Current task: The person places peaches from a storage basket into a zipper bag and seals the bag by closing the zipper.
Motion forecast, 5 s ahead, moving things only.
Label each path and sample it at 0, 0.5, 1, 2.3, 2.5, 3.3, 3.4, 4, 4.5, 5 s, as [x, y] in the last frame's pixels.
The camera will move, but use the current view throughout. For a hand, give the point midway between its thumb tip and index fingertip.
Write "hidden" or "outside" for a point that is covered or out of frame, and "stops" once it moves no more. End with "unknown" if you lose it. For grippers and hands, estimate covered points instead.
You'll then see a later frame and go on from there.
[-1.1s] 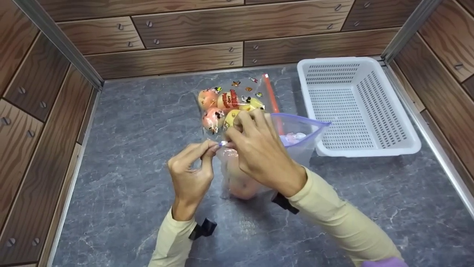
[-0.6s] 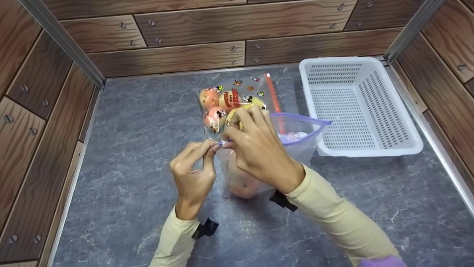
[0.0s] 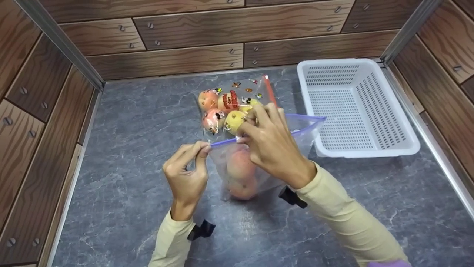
clear zipper bag of peaches with purple zip: [258, 159] [253, 161] [248, 161] [243, 159] [247, 155] [247, 153] [248, 152] [246, 168] [249, 177] [255, 180]
left hand: [217, 147] [202, 146] [196, 146] [186, 143] [185, 151] [217, 163] [217, 165] [205, 166] [211, 165] [232, 167]
right hand: [245, 141] [269, 133] [294, 131] [251, 133] [252, 134] [257, 119] [267, 120] [285, 148] [289, 162] [302, 169]

